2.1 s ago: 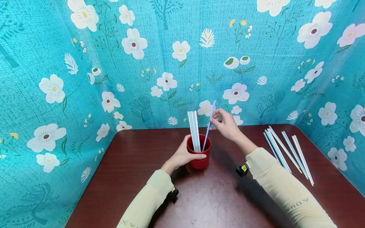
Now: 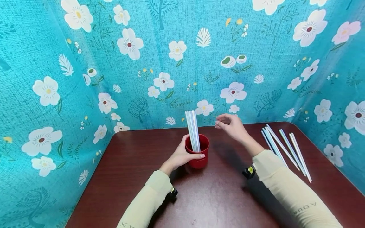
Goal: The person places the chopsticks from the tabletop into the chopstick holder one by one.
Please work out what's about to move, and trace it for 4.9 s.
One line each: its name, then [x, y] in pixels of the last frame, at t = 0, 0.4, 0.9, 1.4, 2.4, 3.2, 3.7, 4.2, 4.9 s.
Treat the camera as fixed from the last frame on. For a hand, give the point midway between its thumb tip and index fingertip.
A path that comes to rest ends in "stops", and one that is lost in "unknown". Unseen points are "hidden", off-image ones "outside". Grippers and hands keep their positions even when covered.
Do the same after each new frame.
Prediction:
lavender-blue chopstick: [272, 151] [272, 151] [272, 151] [272, 151] [266, 153] [265, 157] [264, 156] [259, 151] [251, 142]
right hand: [219, 121] [243, 122] [272, 133] [275, 139] [269, 149] [269, 150] [268, 150] [264, 146] [254, 136]

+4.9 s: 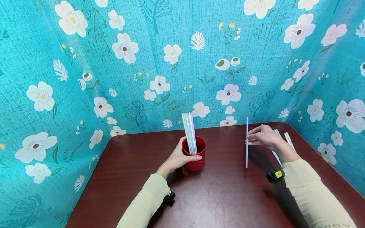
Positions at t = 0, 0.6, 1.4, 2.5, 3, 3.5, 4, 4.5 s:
lavender-blue chopstick: [247, 142] [231, 130] [216, 118] [202, 125] [198, 131] [196, 133] stops
right hand: [250, 136] [235, 123] [220, 111] [206, 122] [201, 129] [199, 134] [204, 132] [220, 128]

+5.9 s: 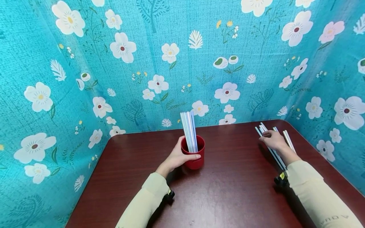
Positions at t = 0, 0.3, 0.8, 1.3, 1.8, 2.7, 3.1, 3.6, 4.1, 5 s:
pale blue chopstick: [269, 149] [266, 149] [258, 148] [255, 150] [254, 150] [240, 134] [234, 128] [223, 121] [213, 110] [205, 114]
right hand: [266, 136] [264, 139] [261, 143] [259, 146] [256, 147] [243, 129] [238, 123] [227, 115] [217, 107] [210, 112]

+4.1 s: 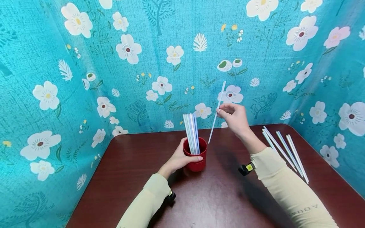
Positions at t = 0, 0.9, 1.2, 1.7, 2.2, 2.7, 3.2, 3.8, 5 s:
pale blue chopstick: [217, 112] [210, 116] [208, 119] [204, 125] [202, 128] [200, 131] [198, 134] hidden hidden
right hand: [220, 109] [213, 114] [212, 117] [208, 123] [205, 128] [203, 132] [203, 135] [218, 129] [264, 132]

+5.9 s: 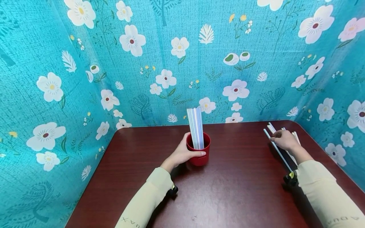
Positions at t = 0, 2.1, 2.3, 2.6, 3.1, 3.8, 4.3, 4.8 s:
pale blue chopstick: [278, 151] [266, 156] [265, 157] [262, 155] [254, 143] [239, 128] [230, 117] [220, 108]
right hand: [276, 137] [266, 149] [266, 150] [264, 149] [257, 136] [243, 122] [234, 112] [224, 105]

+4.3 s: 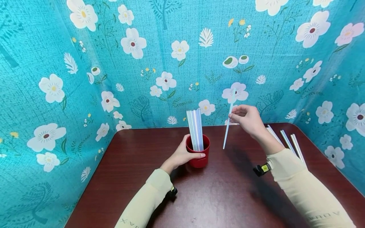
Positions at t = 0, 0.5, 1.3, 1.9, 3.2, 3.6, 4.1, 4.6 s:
pale blue chopstick: [229, 118] [220, 110] [210, 124] [207, 129] [203, 131] [203, 130] hidden hidden
right hand: [233, 114] [223, 107] [213, 123] [210, 128] [207, 131] [209, 130] [230, 123] [256, 125]

